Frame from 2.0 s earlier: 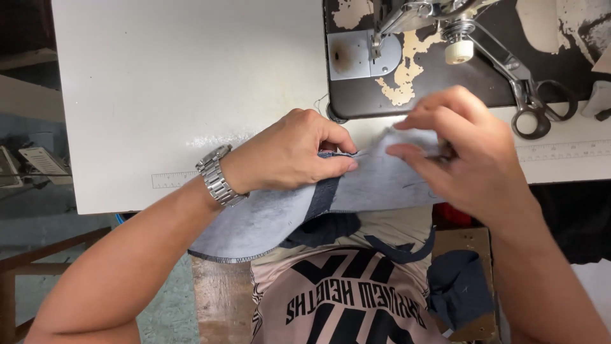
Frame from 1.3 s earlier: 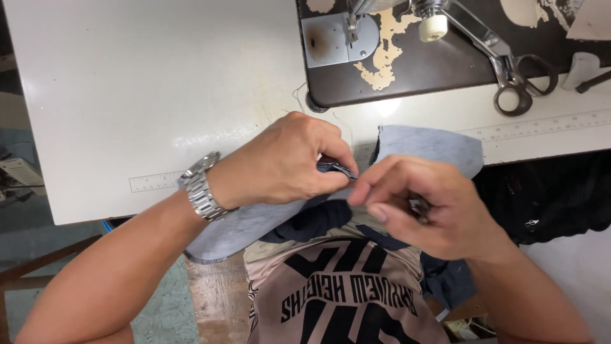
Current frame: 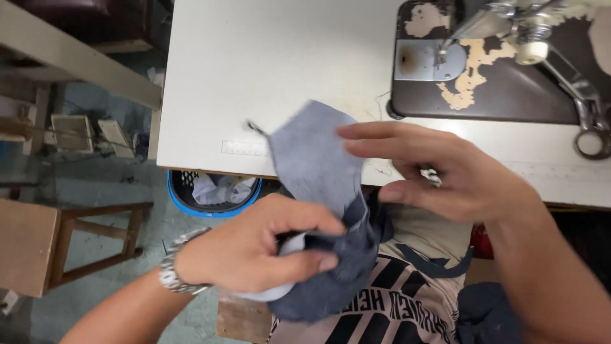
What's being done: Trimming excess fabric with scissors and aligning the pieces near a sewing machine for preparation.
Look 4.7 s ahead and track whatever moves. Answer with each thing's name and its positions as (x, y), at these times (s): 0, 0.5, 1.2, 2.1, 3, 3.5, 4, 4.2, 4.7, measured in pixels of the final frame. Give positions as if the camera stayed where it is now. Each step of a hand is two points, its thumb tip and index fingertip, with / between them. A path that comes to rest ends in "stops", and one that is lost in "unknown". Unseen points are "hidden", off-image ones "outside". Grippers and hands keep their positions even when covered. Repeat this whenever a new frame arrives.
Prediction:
blue denim fabric piece: (334, 210) (382, 181) (382, 164) (382, 176) (396, 179) (391, 175) (386, 178) (378, 182) (417, 213)
small dark thread snips: (430, 177) (450, 147) (406, 189) (448, 214) (408, 229) (451, 220) (420, 191) (431, 213) (456, 267)
left hand: (336, 260)/(340, 258) (352, 193)/(351, 195) (362, 188)/(366, 183) (358, 200)/(381, 181) (380, 210)/(395, 202) (376, 201)/(377, 195) (358, 168)/(348, 175) (387, 247)/(391, 231) (396, 233)/(446, 263)
right hand: (381, 193)/(351, 150) (412, 159)/(412, 158) (386, 192)/(395, 166) (395, 212)/(419, 186) (370, 239)/(403, 221) (408, 216)/(402, 197) (418, 182)/(411, 180) (430, 197)/(430, 199) (462, 263)/(462, 240)

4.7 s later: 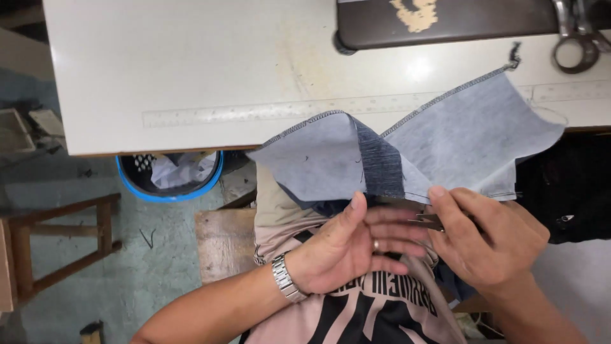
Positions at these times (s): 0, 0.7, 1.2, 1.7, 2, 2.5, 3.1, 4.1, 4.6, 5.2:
blue denim fabric piece: (382, 167) (406, 77) (396, 55) (396, 55) (396, 58) (399, 59) (398, 61) (402, 68) (379, 62) (387, 135)
small dark thread snips: (428, 222) (434, 162) (440, 113) (435, 107) (482, 109) (484, 100) (496, 104) (482, 111) (476, 126) (477, 92)
left hand: (360, 193)/(419, 217) (404, 124)/(393, 115) (388, 103)/(359, 144) (386, 102)/(347, 142) (389, 108)/(348, 148) (388, 103)/(354, 151) (384, 102)/(344, 147) (392, 112)/(351, 159) (365, 102)/(323, 152) (387, 117)/(384, 113)
right hand: (434, 216)/(433, 191) (527, 203)/(548, 180) (414, 105)/(422, 90) (410, 101)/(419, 88) (447, 89)/(475, 67) (419, 101)/(427, 75) (428, 125)/(445, 97) (431, 105)/(446, 101) (434, 117)/(440, 116) (443, 110)/(441, 91)

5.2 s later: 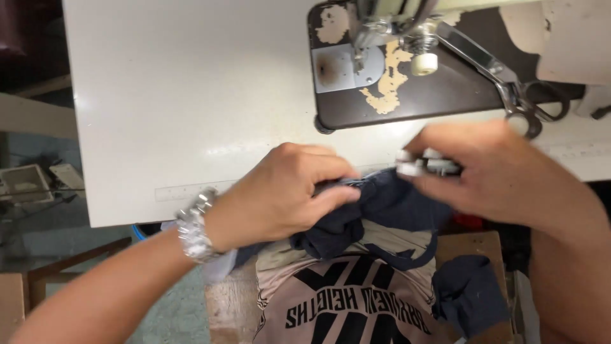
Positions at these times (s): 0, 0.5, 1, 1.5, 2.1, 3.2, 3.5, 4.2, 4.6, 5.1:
blue denim fabric piece: (363, 205) (346, 204) (337, 214) (340, 214) (341, 216) (343, 216) (344, 216) (352, 217) (357, 225) (355, 208)
small dark thread snips: (437, 166) (388, 217) (370, 221) (373, 218) (374, 219) (379, 220) (379, 220) (413, 232) (419, 230) (480, 264)
left hand: (359, 197)/(358, 190) (327, 207)/(338, 211) (326, 213)/(334, 218) (326, 213)/(336, 212) (326, 215)/(338, 209) (329, 215)/(343, 206) (329, 215)/(344, 207) (337, 219)/(343, 219) (342, 231)/(351, 228) (337, 228)/(342, 232)
right hand: (410, 181)/(408, 164) (363, 215)/(363, 196) (348, 219)/(351, 201) (352, 214)/(357, 198) (352, 213)/(356, 199) (357, 214)/(361, 199) (357, 214)/(363, 199) (366, 225)/(377, 208) (378, 218)/(382, 218) (432, 255)/(431, 237)

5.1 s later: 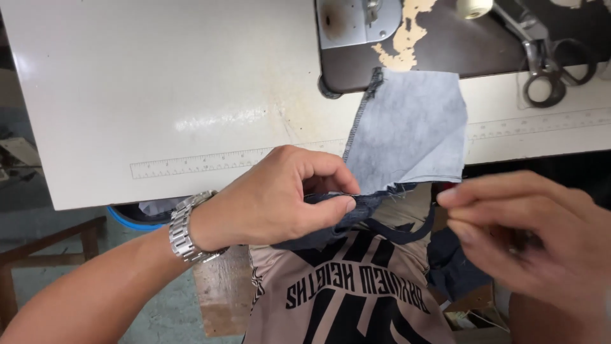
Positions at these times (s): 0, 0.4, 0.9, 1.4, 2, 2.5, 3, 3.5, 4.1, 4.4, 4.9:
blue denim fabric piece: (372, 182) (381, 191) (386, 176) (388, 174) (393, 173) (400, 175) (367, 191) (363, 181) (375, 183) stops
small dark thread snips: (514, 239) (427, 210) (452, 213) (480, 217) (474, 201) (443, 248) (428, 186) (499, 239) (417, 225) (429, 233) (426, 230)
left hand: (353, 204)/(357, 208) (373, 208)/(373, 219) (380, 195)/(375, 204) (379, 192)/(376, 201) (385, 189)/(385, 196) (393, 192)/(393, 204) (366, 230)/(344, 229) (375, 210)/(371, 206) (378, 207)/(369, 216) (380, 208)/(369, 219) (383, 209)/(365, 220)
right hand: (457, 230)/(457, 210) (413, 200)/(395, 172) (440, 235)/(461, 233) (438, 199)/(444, 198) (421, 185)/(436, 156) (405, 243)/(407, 230) (389, 196)/(389, 178) (438, 248)/(465, 188) (401, 223)/(402, 197) (407, 223)/(405, 199) (405, 218)/(404, 197)

